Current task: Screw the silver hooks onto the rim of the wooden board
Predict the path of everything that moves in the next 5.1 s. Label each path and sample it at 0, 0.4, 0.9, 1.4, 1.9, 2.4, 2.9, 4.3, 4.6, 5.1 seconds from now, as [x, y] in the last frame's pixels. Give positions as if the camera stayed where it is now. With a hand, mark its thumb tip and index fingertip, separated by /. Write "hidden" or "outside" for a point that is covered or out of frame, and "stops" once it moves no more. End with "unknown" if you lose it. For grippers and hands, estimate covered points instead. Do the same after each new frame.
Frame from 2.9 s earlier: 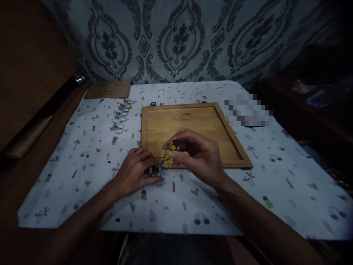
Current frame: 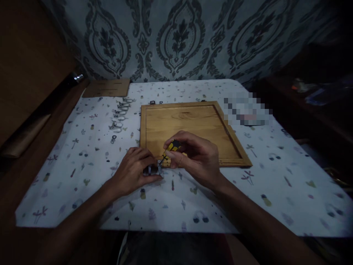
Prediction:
right hand: [163, 154]/[169, 148] [163, 156]/[163, 146] [161, 159]/[160, 149] [171, 146]/[172, 147] [166, 147]/[167, 147] [162, 155]/[164, 150] [160, 154]/[164, 146] [162, 159]/[165, 146] [160, 158]/[167, 153] [162, 160]/[166, 154]

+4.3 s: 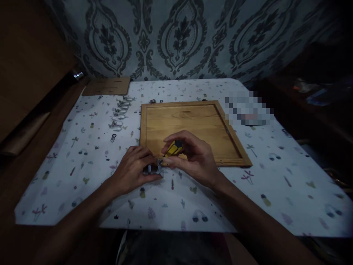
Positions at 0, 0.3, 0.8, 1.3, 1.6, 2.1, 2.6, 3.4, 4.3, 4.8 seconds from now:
right hand: [162, 158]/[165, 145] [160, 157]/[167, 152] [162, 159]/[166, 153] [161, 158]/[168, 153] [171, 145]/[177, 147] [165, 150]/[171, 148] [162, 154]/[160, 147] [159, 156]/[166, 154] [165, 153]/[163, 152] [169, 150]/[163, 143]

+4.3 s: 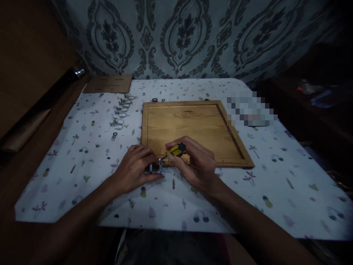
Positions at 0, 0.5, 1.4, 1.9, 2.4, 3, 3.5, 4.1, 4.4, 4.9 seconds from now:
yellow and black screwdriver: [174, 151] [177, 147] [175, 147] [172, 152] [181, 147] [177, 150] [175, 152] [171, 157] [173, 154] [175, 153]
right hand: [168, 152]/[166, 152] [172, 150]/[166, 143] [169, 149]/[170, 152] [162, 158]/[168, 157] [172, 148]/[178, 151] [167, 152]/[174, 154] [163, 157]/[170, 155] [161, 164]/[167, 159] [160, 159]/[171, 158] [162, 156]/[170, 156]

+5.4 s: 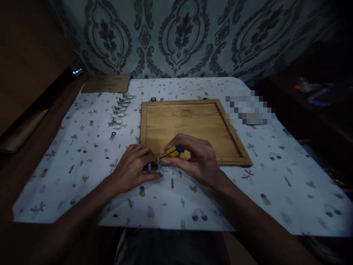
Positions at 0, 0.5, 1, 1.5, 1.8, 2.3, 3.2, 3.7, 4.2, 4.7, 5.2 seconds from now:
yellow and black screwdriver: [171, 152] [173, 152] [177, 149] [174, 150] [172, 151] [172, 154] [176, 148] [173, 152] [180, 148] [176, 151] [177, 153]
right hand: [160, 158]/[168, 154] [160, 154]/[174, 155] [165, 149]/[174, 153] [162, 155]/[171, 155] [162, 160]/[165, 154] [156, 161]/[170, 158] [167, 151]/[166, 151] [160, 156]/[169, 154] [168, 148]/[174, 154] [163, 154]/[170, 157] [169, 158]/[164, 153]

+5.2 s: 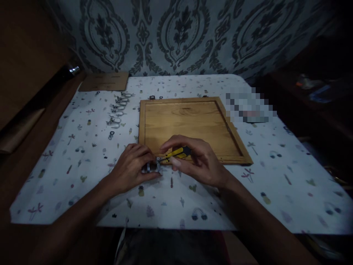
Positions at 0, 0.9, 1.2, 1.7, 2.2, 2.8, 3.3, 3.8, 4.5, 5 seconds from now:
right hand: [167, 158]/[162, 153] [167, 156]/[165, 152] [170, 153]/[169, 149] [168, 154]/[166, 150] [161, 159]/[167, 152] [161, 159]/[170, 153] [165, 160]/[163, 151] [167, 152]/[175, 151] [167, 154]/[172, 152] [162, 168]/[168, 160]

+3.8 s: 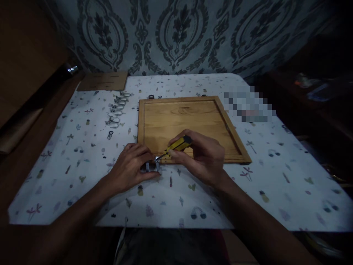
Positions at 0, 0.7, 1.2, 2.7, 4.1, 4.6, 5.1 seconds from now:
yellow and black screwdriver: [175, 146] [173, 147] [170, 157] [173, 146] [174, 148] [170, 151] [170, 150]
right hand: [166, 151]/[174, 150] [166, 153]/[170, 152] [161, 167]/[167, 159] [167, 150]/[169, 148] [163, 150]/[176, 152] [159, 157]/[165, 151] [159, 159]/[166, 155]

